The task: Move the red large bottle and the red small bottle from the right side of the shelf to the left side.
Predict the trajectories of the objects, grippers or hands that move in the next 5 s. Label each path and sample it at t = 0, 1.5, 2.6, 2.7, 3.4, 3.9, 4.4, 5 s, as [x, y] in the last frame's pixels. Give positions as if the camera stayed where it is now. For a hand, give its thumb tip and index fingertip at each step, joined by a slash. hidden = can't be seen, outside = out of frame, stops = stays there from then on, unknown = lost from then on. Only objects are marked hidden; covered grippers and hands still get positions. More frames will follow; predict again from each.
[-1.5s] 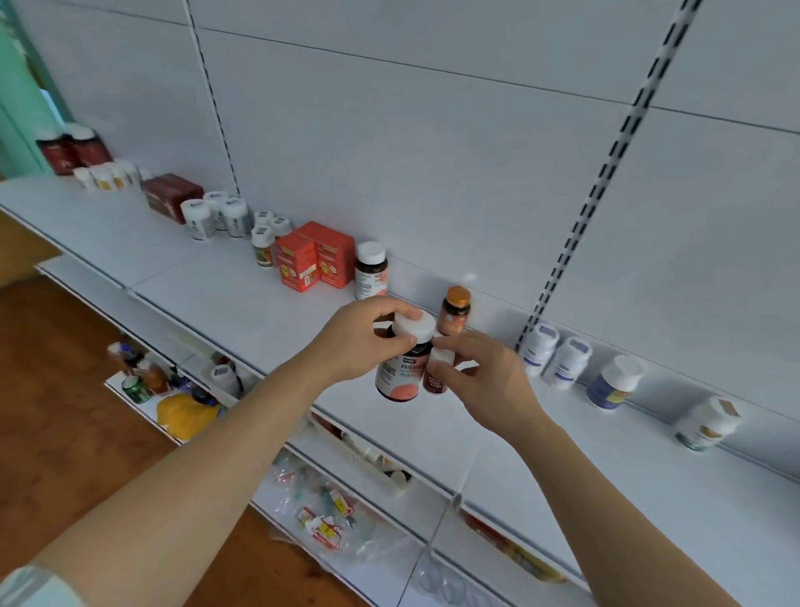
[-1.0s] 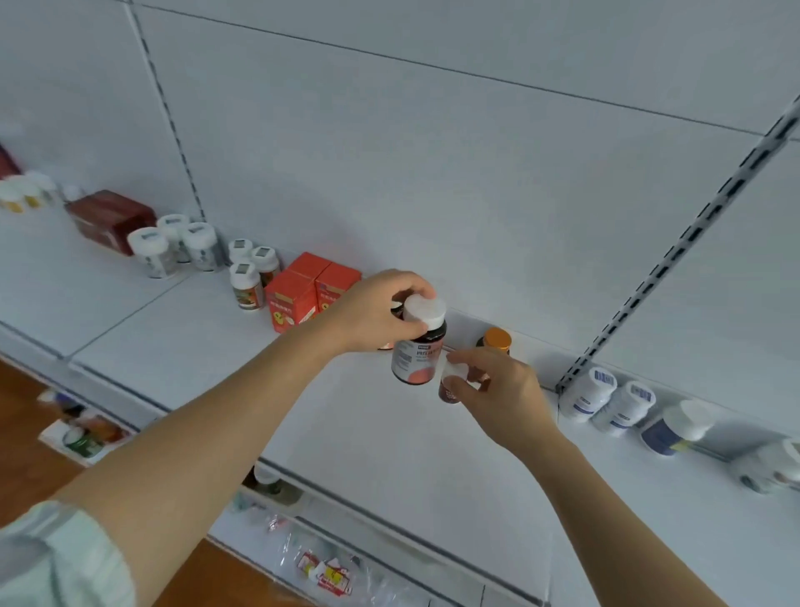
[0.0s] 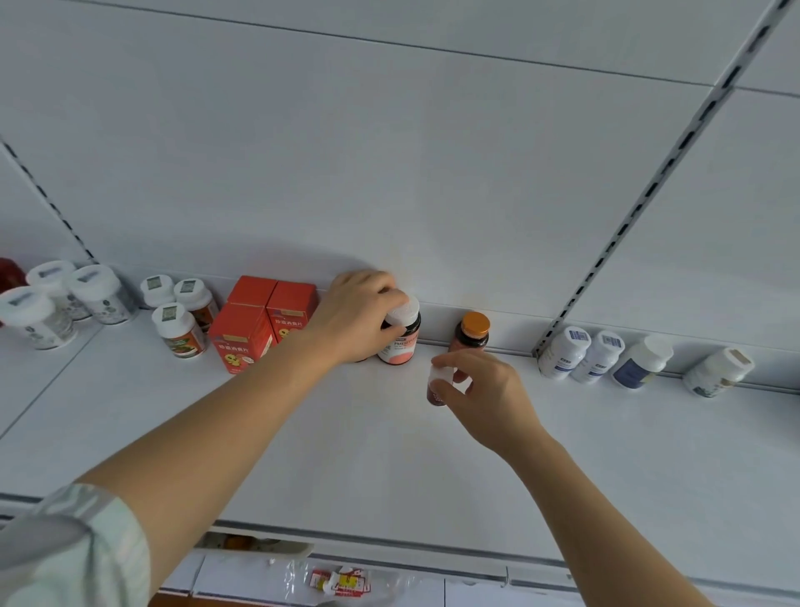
small red bottle with white cap: [439, 386] [181, 427] outside outside outside outside outside outside
left hand: [395, 326]/[398, 304] [161, 387]/[164, 357] outside outside outside outside outside outside
right hand: [440, 383]/[434, 364] [240, 390]/[231, 382] outside outside outside outside outside outside

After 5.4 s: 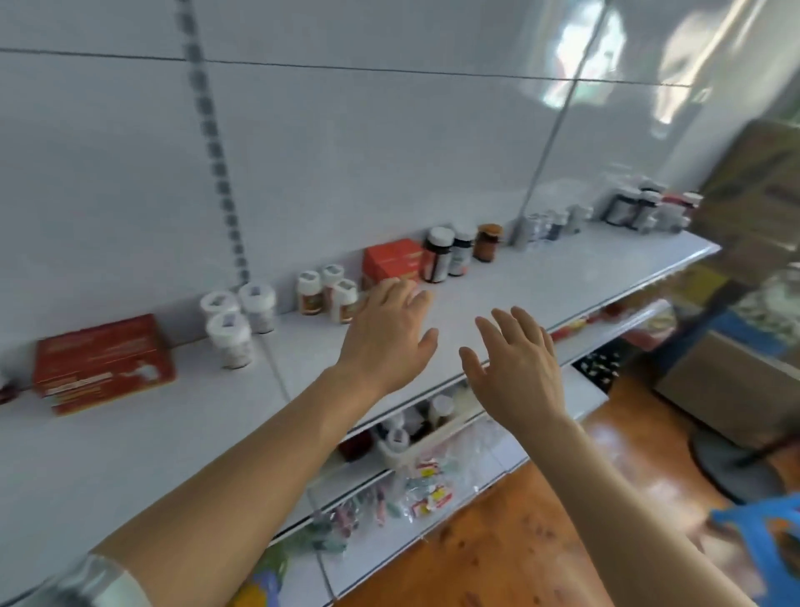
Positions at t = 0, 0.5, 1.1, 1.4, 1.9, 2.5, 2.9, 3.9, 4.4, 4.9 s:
large dark bottle with white cap and red-white label: [645, 209] [645, 209] [645, 209] [645, 209] [645, 209] [645, 208] [655, 209] [676, 226] [612, 246] [514, 256]
small red bottle with white cap: hidden [650, 227] [650, 227] [650, 227] [650, 227] [650, 223] [651, 225] [658, 237] [596, 268] [508, 268]
left hand: [433, 327]/[423, 294] [633, 282]/[628, 255] [701, 242]/[695, 226] [710, 225]/[698, 215] [671, 216]/[662, 217] [658, 221]/[651, 219] [656, 221]/[654, 219] [664, 229]/[660, 223] [601, 259]/[596, 253] [513, 261]/[508, 252]
right hand: [467, 350]/[486, 324] [660, 313]/[675, 298] [733, 265]/[738, 255] [746, 237]/[745, 227] [698, 209]/[694, 202] [658, 204]/[651, 199] [664, 201]/[657, 195] [680, 210]/[664, 202] [614, 233]/[597, 223] [514, 247]/[498, 236]

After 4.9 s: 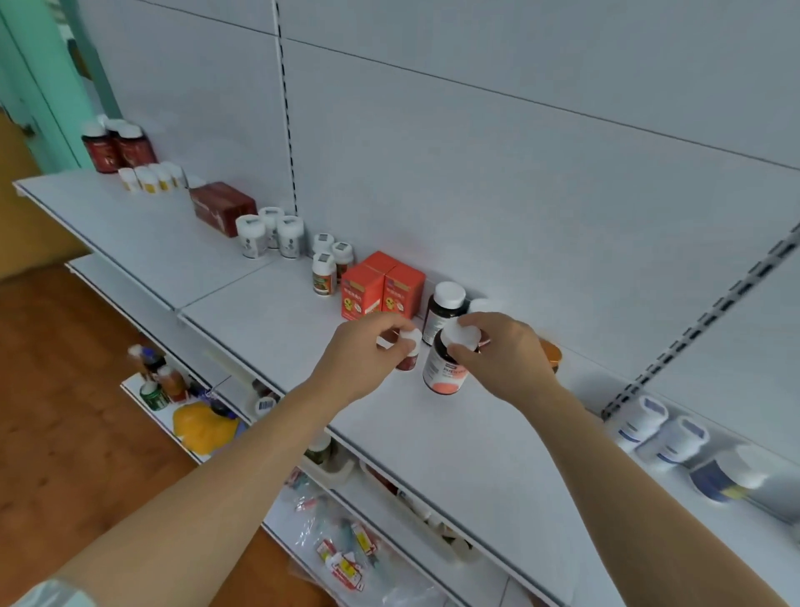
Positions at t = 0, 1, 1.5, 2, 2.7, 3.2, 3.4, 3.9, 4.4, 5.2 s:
large dark bottle with white cap and red-white label: [450, 357] [420, 333] stops
small red bottle with white cap: [408, 349] [375, 318] [345, 310] [261, 286] [157, 203] [161, 177] [166, 180] [174, 190] stops
left hand: [409, 342]/[415, 329] [374, 310]/[383, 300] [342, 300]/[350, 293] [257, 271]/[264, 250] [139, 206]/[148, 197] [129, 179]/[135, 171] [129, 168]/[139, 166] [142, 168]/[152, 165] [148, 170]/[158, 168] [167, 178]/[184, 166]
right hand: [454, 344]/[459, 320] [423, 326]/[431, 310] [391, 306]/[393, 296] [262, 275]/[259, 265] [153, 197]/[159, 189] [161, 172]/[166, 170] [169, 180]/[168, 178] [176, 189]/[178, 187] [185, 187]/[185, 186] [172, 191]/[198, 189]

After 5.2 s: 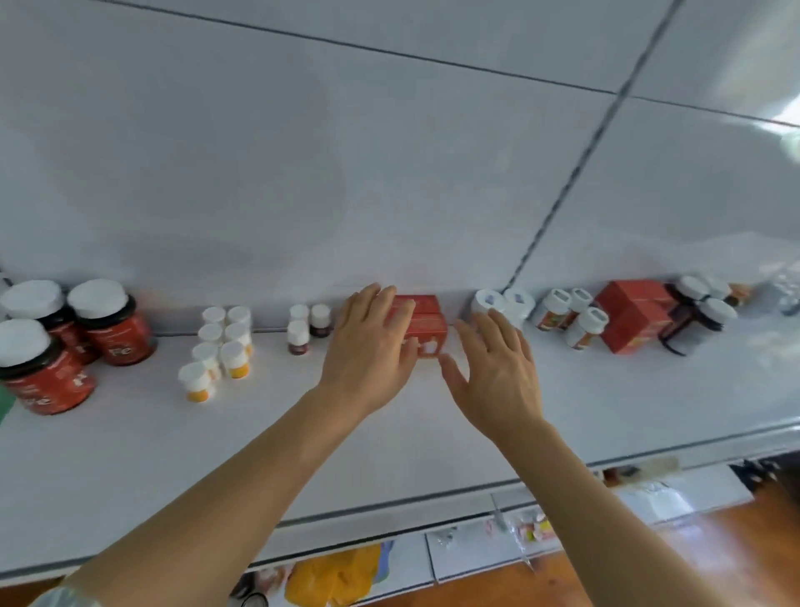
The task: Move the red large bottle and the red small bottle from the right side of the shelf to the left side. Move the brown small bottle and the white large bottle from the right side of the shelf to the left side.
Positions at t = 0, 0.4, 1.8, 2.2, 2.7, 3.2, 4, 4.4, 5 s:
left hand: [410, 340]/[401, 307] [664, 389]/[638, 341] outside outside outside outside outside outside outside
right hand: [449, 353]/[466, 328] [693, 412]/[711, 373] outside outside outside outside outside outside outside

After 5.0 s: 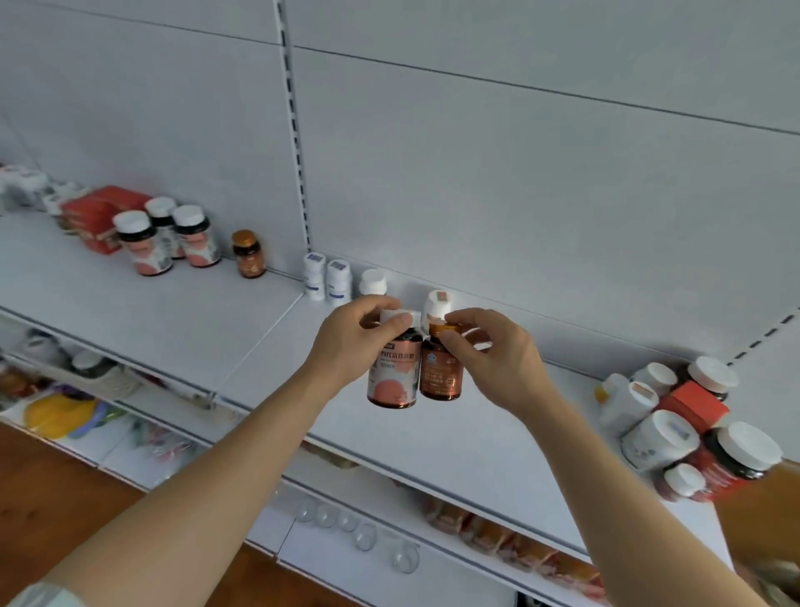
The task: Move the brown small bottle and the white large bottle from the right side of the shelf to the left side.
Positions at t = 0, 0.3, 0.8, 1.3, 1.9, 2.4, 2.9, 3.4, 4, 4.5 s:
large dark bottle with white cap and red-white label: [395, 360] [326, 360] [175, 339] [160, 275] [183, 234] [169, 221] [157, 234] [155, 247] [166, 251] [166, 251]
small brown bottle with orange cap: [441, 363] [377, 356] [231, 335] [248, 271] [271, 263] stops
left hand: [407, 314]/[401, 302] [332, 315]/[331, 304] [171, 290]/[179, 278] [158, 237]/[165, 227] [185, 207]/[189, 196] [165, 203]/[175, 183] [151, 226]/[169, 202] [144, 237]/[163, 226] [166, 235]/[181, 217] [284, 307]/[305, 290]
right hand: [447, 333]/[446, 323] [375, 326]/[377, 318] [217, 302]/[225, 296] [238, 252]/[243, 244] [269, 255]/[263, 247] [260, 253]/[260, 237] [196, 250]/[201, 233] [203, 263]/[211, 245] [212, 271]/[231, 250] [322, 361]/[357, 338]

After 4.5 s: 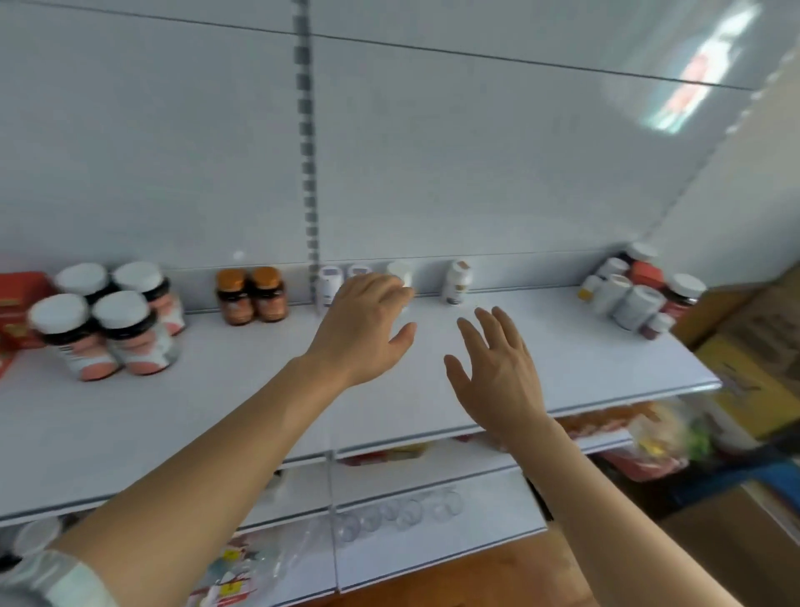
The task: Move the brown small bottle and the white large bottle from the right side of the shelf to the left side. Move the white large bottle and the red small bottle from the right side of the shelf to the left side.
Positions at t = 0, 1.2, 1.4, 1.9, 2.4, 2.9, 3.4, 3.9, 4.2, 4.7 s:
large white bottle: [638, 307] [638, 307] [637, 305] [633, 312] [640, 320] [607, 344] [519, 377] [393, 360] [276, 394] outside
small red bottle with white cap: [656, 325] [656, 325] [658, 328] [663, 336] [666, 318] [643, 334] [560, 367] [423, 343] [315, 374] [3, 460]
left hand: [408, 323]/[404, 300] [664, 316]/[658, 289] [657, 315]/[649, 298] [651, 316]/[648, 301] [673, 298]/[658, 287] [638, 316]/[627, 306] [548, 342]/[535, 328] [406, 316]/[399, 314] [269, 348]/[250, 339] outside
right hand: [452, 358]/[467, 324] [676, 342]/[675, 314] [671, 345]/[666, 320] [673, 335]/[675, 336] [686, 308]/[673, 300] [658, 318]/[653, 313] [568, 352]/[568, 347] [428, 327]/[425, 321] [310, 359]/[306, 353] outside

